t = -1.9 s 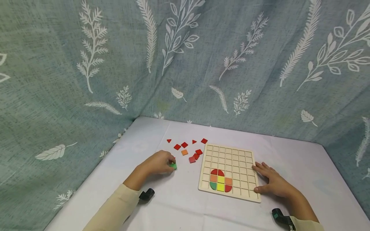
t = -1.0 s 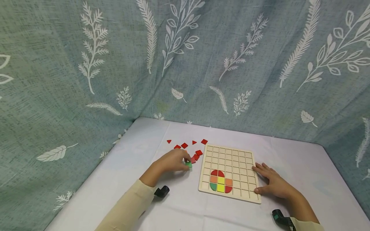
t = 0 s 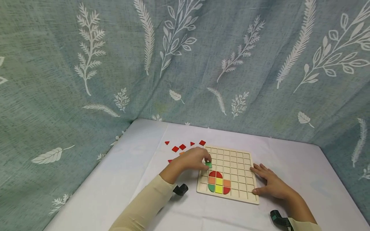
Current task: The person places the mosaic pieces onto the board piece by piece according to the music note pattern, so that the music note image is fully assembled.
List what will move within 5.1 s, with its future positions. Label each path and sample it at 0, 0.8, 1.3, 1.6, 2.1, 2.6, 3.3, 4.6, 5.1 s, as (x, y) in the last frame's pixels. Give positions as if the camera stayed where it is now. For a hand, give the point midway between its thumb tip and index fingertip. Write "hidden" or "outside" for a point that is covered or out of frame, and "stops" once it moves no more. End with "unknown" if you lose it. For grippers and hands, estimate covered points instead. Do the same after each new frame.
green square tile: (209, 165) (222, 169) (227, 175) stops
left hand: (202, 165) (215, 170) (220, 175) (221, 176) (221, 176) (223, 176) (221, 177) (186, 164) (173, 159)

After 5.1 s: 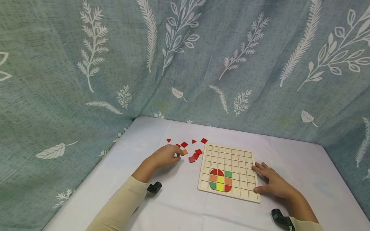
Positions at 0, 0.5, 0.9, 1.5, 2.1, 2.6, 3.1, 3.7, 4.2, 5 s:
orange square tile: (184, 152) (184, 152) (184, 152) (184, 152) (185, 150) (190, 150) (203, 154) (217, 161) (223, 165) (229, 167)
left hand: (175, 156) (173, 151) (169, 150) (177, 151) (179, 149) (184, 149) (199, 153) (212, 161) (219, 165) (224, 168)

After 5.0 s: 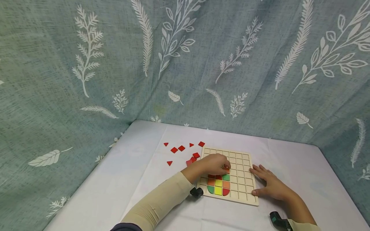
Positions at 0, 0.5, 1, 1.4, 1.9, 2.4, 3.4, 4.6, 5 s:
left hand: (221, 171) (220, 170) (221, 171) (220, 170) (220, 169) (219, 171) (203, 166) (173, 157) (167, 150)

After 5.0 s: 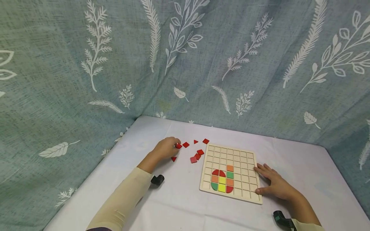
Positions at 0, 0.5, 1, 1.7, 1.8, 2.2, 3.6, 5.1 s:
red square tile: (179, 146) (179, 145) (179, 145) (187, 146) (189, 146) (202, 147) (227, 160) (231, 162)
left hand: (172, 147) (173, 145) (173, 145) (181, 146) (184, 146) (196, 148) (221, 161) (224, 161)

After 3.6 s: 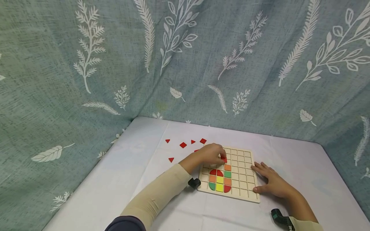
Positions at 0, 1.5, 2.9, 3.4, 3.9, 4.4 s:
left hand: (218, 161) (221, 161) (224, 165) (224, 165) (222, 164) (202, 156)

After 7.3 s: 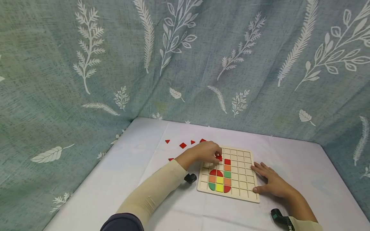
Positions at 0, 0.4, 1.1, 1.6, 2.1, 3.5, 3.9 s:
red square tile: (219, 158) (228, 159) (233, 160) stops
left hand: (213, 159) (222, 160) (227, 161) (227, 162) (228, 162) (219, 157) (211, 154)

